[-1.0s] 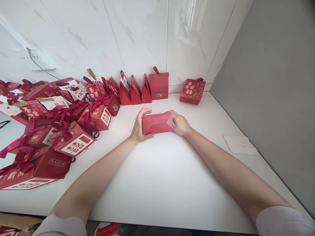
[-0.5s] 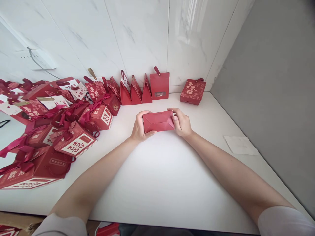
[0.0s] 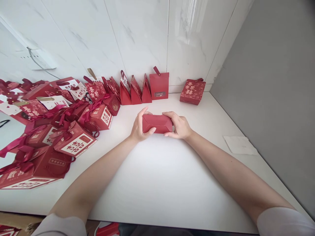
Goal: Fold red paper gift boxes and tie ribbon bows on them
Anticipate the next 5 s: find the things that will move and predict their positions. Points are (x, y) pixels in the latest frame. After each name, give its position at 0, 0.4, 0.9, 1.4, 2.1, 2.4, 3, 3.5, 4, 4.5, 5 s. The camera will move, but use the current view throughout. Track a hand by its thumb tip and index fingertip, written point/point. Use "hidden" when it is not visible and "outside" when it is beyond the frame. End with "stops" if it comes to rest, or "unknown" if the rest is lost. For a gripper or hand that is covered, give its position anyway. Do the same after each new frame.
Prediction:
red triangular gift box with pink picture card: (157, 123) (155, 123) (156, 122) (155, 122) (162, 119) (159, 117) (156, 112) (160, 113) (158, 116) (154, 113) (154, 115)
left hand: (156, 130)/(146, 107) (152, 125)/(146, 106) (147, 119)/(148, 107) (153, 120)/(150, 113) (155, 129)/(160, 111) (156, 125)/(152, 109) (159, 125)/(148, 113) (147, 119)/(154, 110) (155, 122)/(154, 108) (151, 117)/(145, 107) (151, 117)/(146, 107)
right hand: (163, 136)/(163, 115) (160, 135)/(160, 114) (159, 133)/(161, 114) (159, 133)/(158, 115) (159, 128)/(159, 112) (159, 128)/(159, 112) (161, 118)/(168, 103) (164, 118)/(166, 103) (163, 124)/(159, 109) (164, 122)/(164, 124) (165, 126)/(166, 128)

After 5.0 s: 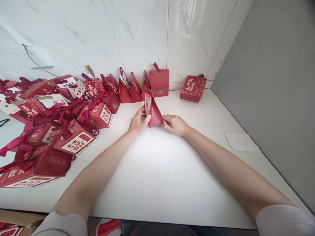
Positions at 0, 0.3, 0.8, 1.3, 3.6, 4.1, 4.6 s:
red triangular gift box with pink picture card: (154, 112) (154, 112) (154, 112) (155, 111) (156, 126) (155, 129) (154, 129)
left hand: (150, 115)/(146, 105) (152, 116)/(145, 105) (151, 116)/(146, 105) (144, 110)/(147, 110) (142, 113)/(142, 126) (142, 114)/(145, 126) (141, 113)/(147, 124)
right hand: (165, 123)/(166, 125) (166, 123)/(166, 125) (163, 121)/(167, 126) (174, 108)/(173, 111) (169, 102)/(167, 98) (170, 108)/(158, 98) (174, 108)/(163, 120)

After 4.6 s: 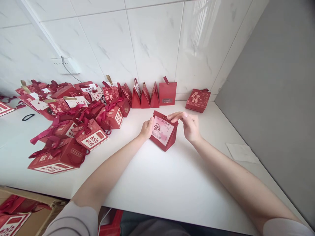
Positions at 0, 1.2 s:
red triangular gift box with pink picture card: (163, 131) (138, 131)
left hand: (152, 117)/(156, 127) (140, 106)/(147, 119)
right hand: (182, 114)/(172, 124) (154, 150)/(150, 148)

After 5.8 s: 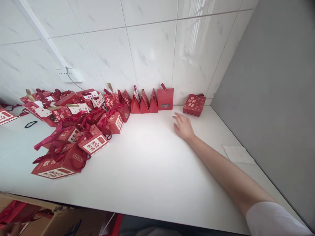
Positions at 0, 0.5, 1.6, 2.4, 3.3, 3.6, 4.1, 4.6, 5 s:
red floral gift box with gold characters: (194, 105) (190, 108) (161, 120) (162, 124) (160, 121) (157, 121) (163, 127) (172, 141) (165, 131)
right hand: (176, 124)/(173, 118) (191, 116)/(192, 112) (169, 125)/(165, 126) (165, 125)/(173, 110) (167, 121)/(172, 112) (166, 125)/(166, 114) (168, 122)/(169, 107) (175, 108)/(174, 110) (173, 116)/(170, 113)

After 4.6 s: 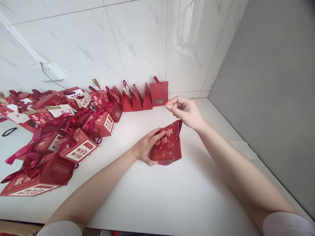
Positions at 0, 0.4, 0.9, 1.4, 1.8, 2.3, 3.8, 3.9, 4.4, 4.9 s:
red floral gift box with gold characters: (167, 144) (159, 133) (162, 137) (163, 139) (164, 138) (164, 138) (158, 131) (157, 126) (155, 123) (155, 124)
left hand: (159, 167)/(165, 133) (149, 128)/(158, 129) (159, 143)/(157, 133) (158, 144)/(156, 135) (159, 144)/(158, 133) (159, 143)/(158, 135) (149, 128)/(151, 124) (149, 127)/(149, 123) (149, 128)/(151, 121) (150, 130)/(150, 122)
right hand: (168, 106)/(168, 108) (167, 116)/(163, 112) (169, 122)/(163, 117) (163, 122)/(158, 124) (178, 122)/(169, 123) (183, 127)/(177, 124) (173, 117)/(171, 110) (169, 116)/(169, 108) (163, 133)/(157, 122) (160, 125)/(169, 105)

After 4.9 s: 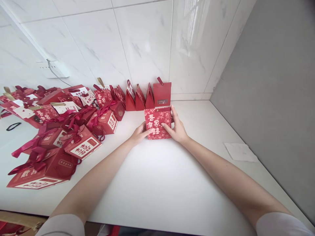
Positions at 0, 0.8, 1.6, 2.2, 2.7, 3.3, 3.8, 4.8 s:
red floral gift box with gold characters: (158, 123) (157, 121) (156, 119) stops
left hand: (153, 129)/(153, 121) (147, 122)/(151, 119) (147, 123)/(148, 121) (148, 125)/(149, 131) (151, 129)/(154, 126) (148, 124)/(152, 124) (151, 127)/(153, 126) (146, 122)/(148, 122)
right hand: (163, 124)/(173, 105) (162, 132)/(158, 121) (165, 123)/(165, 114) (166, 126)/(164, 127) (166, 122)/(165, 124) (167, 121)/(167, 125) (166, 126)/(162, 127) (163, 128)/(166, 124)

